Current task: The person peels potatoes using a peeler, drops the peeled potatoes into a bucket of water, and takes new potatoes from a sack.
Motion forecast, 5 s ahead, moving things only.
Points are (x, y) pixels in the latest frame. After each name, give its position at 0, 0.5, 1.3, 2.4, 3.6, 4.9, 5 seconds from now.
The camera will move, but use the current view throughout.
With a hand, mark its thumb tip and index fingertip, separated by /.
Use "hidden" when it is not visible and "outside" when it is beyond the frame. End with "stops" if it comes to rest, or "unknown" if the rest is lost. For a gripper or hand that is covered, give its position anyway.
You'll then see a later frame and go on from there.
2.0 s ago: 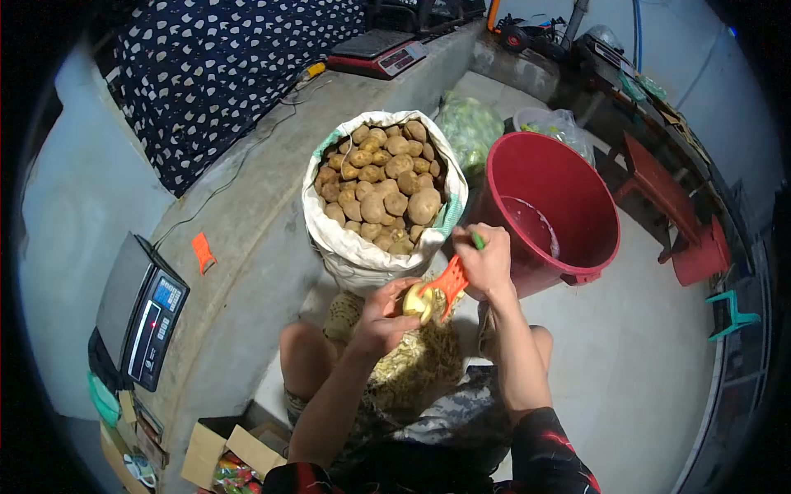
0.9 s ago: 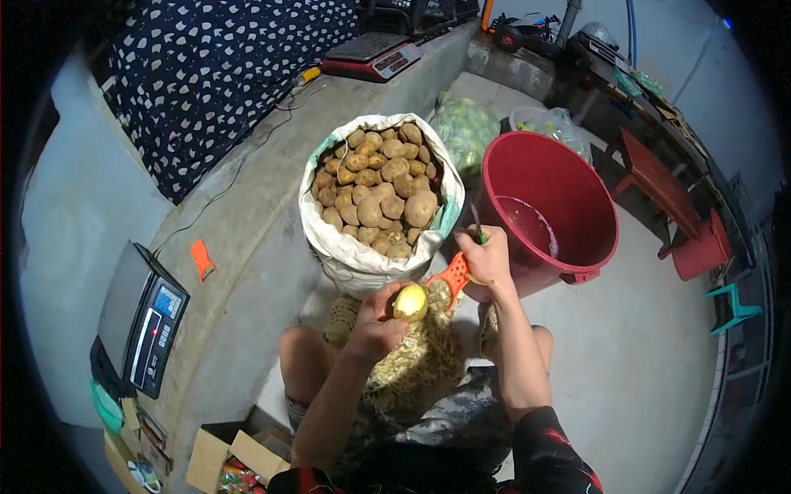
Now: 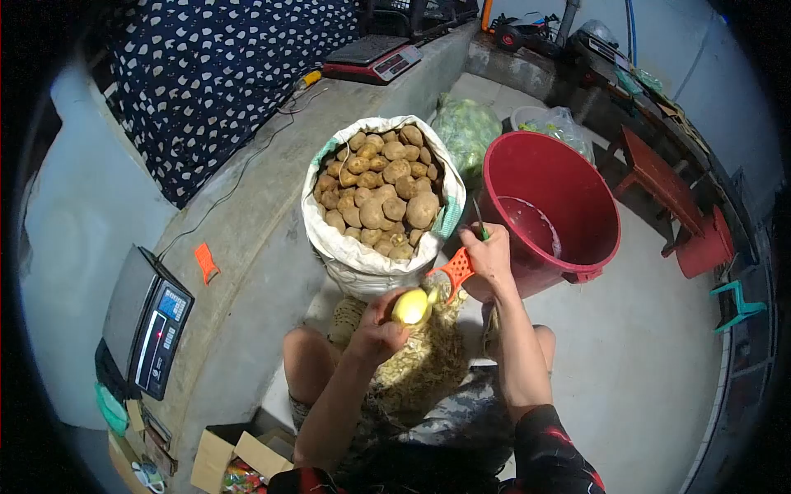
orange vegetable peeler: (456, 270) (449, 287) (445, 287) (450, 276) (454, 288) stops
small round potato: (410, 306) (415, 303) (410, 303) (400, 293) (420, 314) stops
left hand: (400, 327)/(413, 288) (414, 327)/(417, 287) (408, 326)/(412, 284) (397, 307)/(395, 273) (417, 332)/(420, 297) (414, 326)/(413, 292) (412, 326)/(410, 291)

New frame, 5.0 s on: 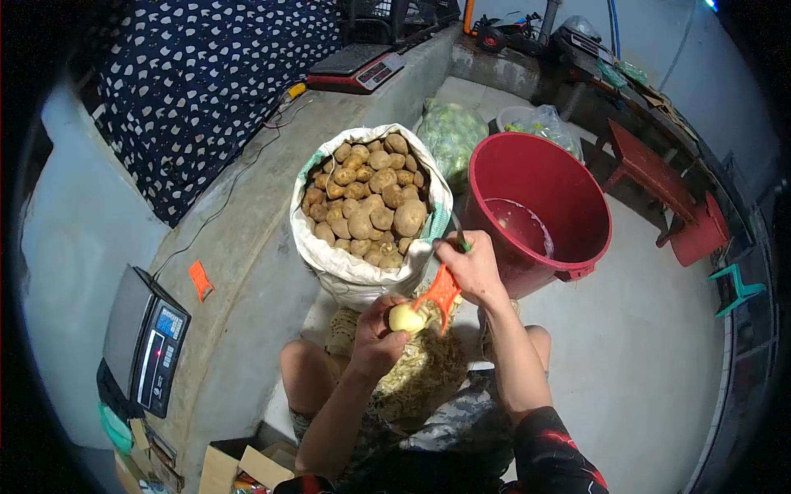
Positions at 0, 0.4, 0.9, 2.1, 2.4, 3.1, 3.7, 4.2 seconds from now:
orange vegetable peeler: (442, 289) (443, 278) (455, 273) (552, 260) (547, 264) (492, 265) (425, 285) (418, 289)
green-handled knife: (462, 241) (467, 237) (487, 232) (581, 239) (576, 239) (523, 231) (443, 240) (435, 242)
small round potato: (405, 319) (403, 314) (390, 305) hidden hidden hidden hidden hidden
oblong potato: hidden hidden hidden hidden hidden (392, 216) (408, 302) (400, 302)
left hand: (403, 334)/(399, 300) (397, 327)/(400, 299) (367, 306)/(391, 298) (502, 221)/(497, 210) (393, 171)/(383, 160) (393, 222)/(383, 204) (406, 314)/(406, 281) (388, 321)/(394, 282)
right hand: (441, 244)/(453, 256) (446, 239)/(457, 249) (455, 230)/(467, 250) (561, 220)/(559, 235) (555, 225)/(559, 243) (504, 222)/(510, 242) (431, 236)/(445, 248) (425, 243)/(436, 243)

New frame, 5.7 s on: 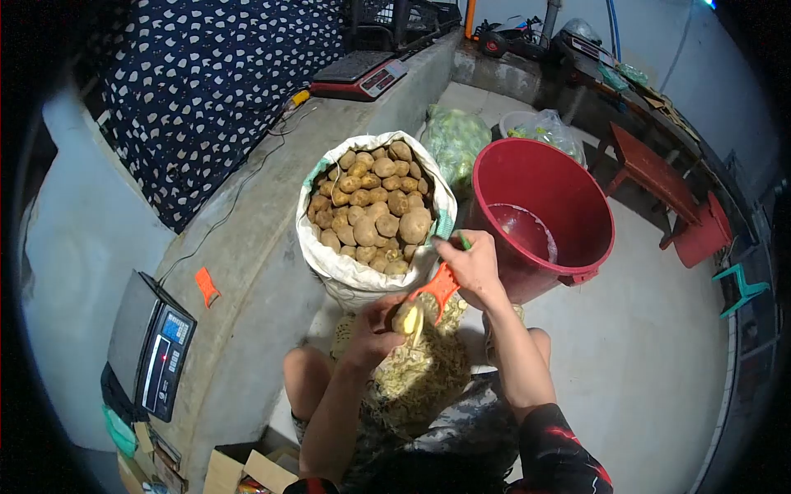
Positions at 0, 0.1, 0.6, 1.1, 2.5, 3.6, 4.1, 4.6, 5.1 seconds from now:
orange vegetable peeler: (441, 285) (432, 302) (445, 281) (444, 284) (444, 276) (446, 274) (434, 296) (440, 286) (446, 276)
green-handled knife: (462, 240) (448, 254) (462, 238) (466, 240) (466, 236) (471, 237) (458, 246) (462, 242) (473, 238)

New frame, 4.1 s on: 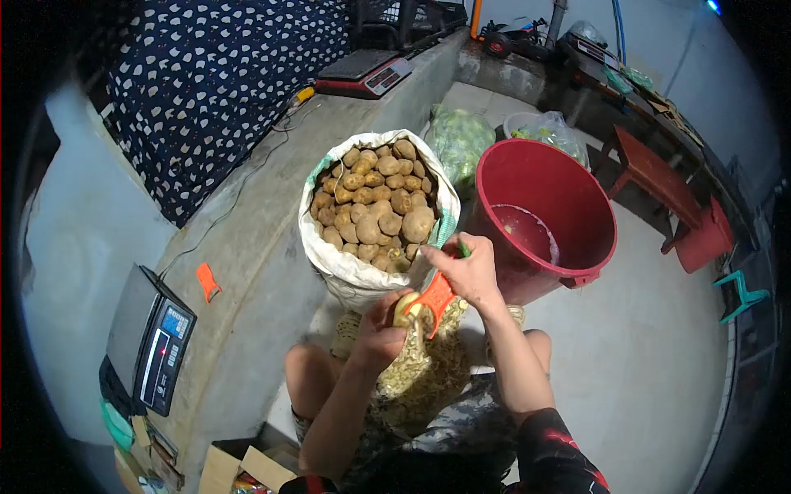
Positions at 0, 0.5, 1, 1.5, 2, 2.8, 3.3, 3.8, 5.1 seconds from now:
orange vegetable peeler: (436, 295) (442, 286) (448, 275) (434, 303) (453, 278) (450, 275) (445, 292) (439, 303) (453, 277)
green-handled knife: (461, 246) (466, 241) (476, 237) (457, 252) (478, 237) (476, 236) (472, 243) (461, 252) (477, 236)
left hand: (403, 333)/(410, 292) (415, 331)/(413, 299) (399, 339)/(406, 293) (412, 338)/(415, 294) (411, 346)/(418, 299) (407, 339)/(411, 298) (408, 333)/(405, 291) (410, 343)/(407, 296) (410, 326)/(408, 295)
right hand: (431, 249)/(447, 257) (437, 244)/(454, 254) (444, 241)/(452, 254) (433, 256)/(451, 255) (449, 239)/(469, 255) (447, 237)/(462, 246) (436, 248)/(453, 260) (436, 259)/(455, 255) (444, 237)/(456, 252)

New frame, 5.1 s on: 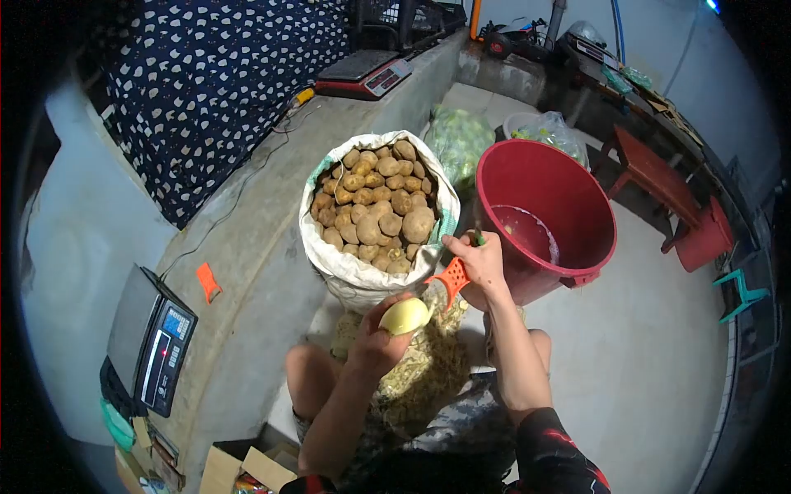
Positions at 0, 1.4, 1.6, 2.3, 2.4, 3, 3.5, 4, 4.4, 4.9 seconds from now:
orange vegetable peeler: (454, 277) (454, 271) (445, 288) (452, 297) (461, 279) (457, 287) (451, 289) (450, 294) (444, 294) (455, 277)
oblong potato: (404, 316) (397, 301) (400, 309) (416, 324) (413, 322) (415, 322) (413, 320) (414, 322) (413, 319) (399, 309)
left hand: (411, 326)/(409, 295) (401, 313)/(392, 287) (404, 325)/(398, 292) (422, 340)/(419, 307) (419, 339)/(416, 307) (418, 335)/(417, 307) (420, 335)/(415, 305) (419, 337)/(416, 307) (407, 329)/(408, 305) (384, 317)/(395, 293)
right hand: (444, 238)/(456, 252) (456, 230)/(469, 249) (444, 238)/(456, 253) (442, 253)/(463, 257) (449, 246)/(470, 254) (447, 246)/(468, 251) (438, 246)/(461, 264) (434, 253)/(454, 264) (436, 245)/(455, 256) (452, 234)/(469, 253)

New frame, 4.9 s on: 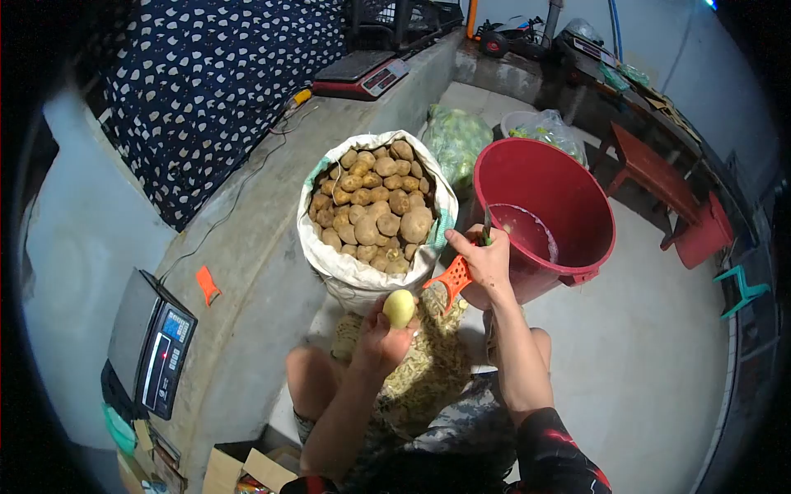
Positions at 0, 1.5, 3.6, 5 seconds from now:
orange vegetable peeler: (454, 277) (489, 274) (514, 301) (453, 293)
green-handled knife: (486, 233) (524, 227) (540, 262) (480, 247)
oblong potato: (398, 309) hidden (450, 316) (423, 314)
left hand: (382, 317)/(393, 294) (375, 295)/(381, 289) (450, 315)/(453, 312) (408, 296)/(417, 301)
right hand: (450, 234)/(467, 253) (484, 228)/(497, 247) (523, 261)/(531, 271) (464, 240)/(471, 260)

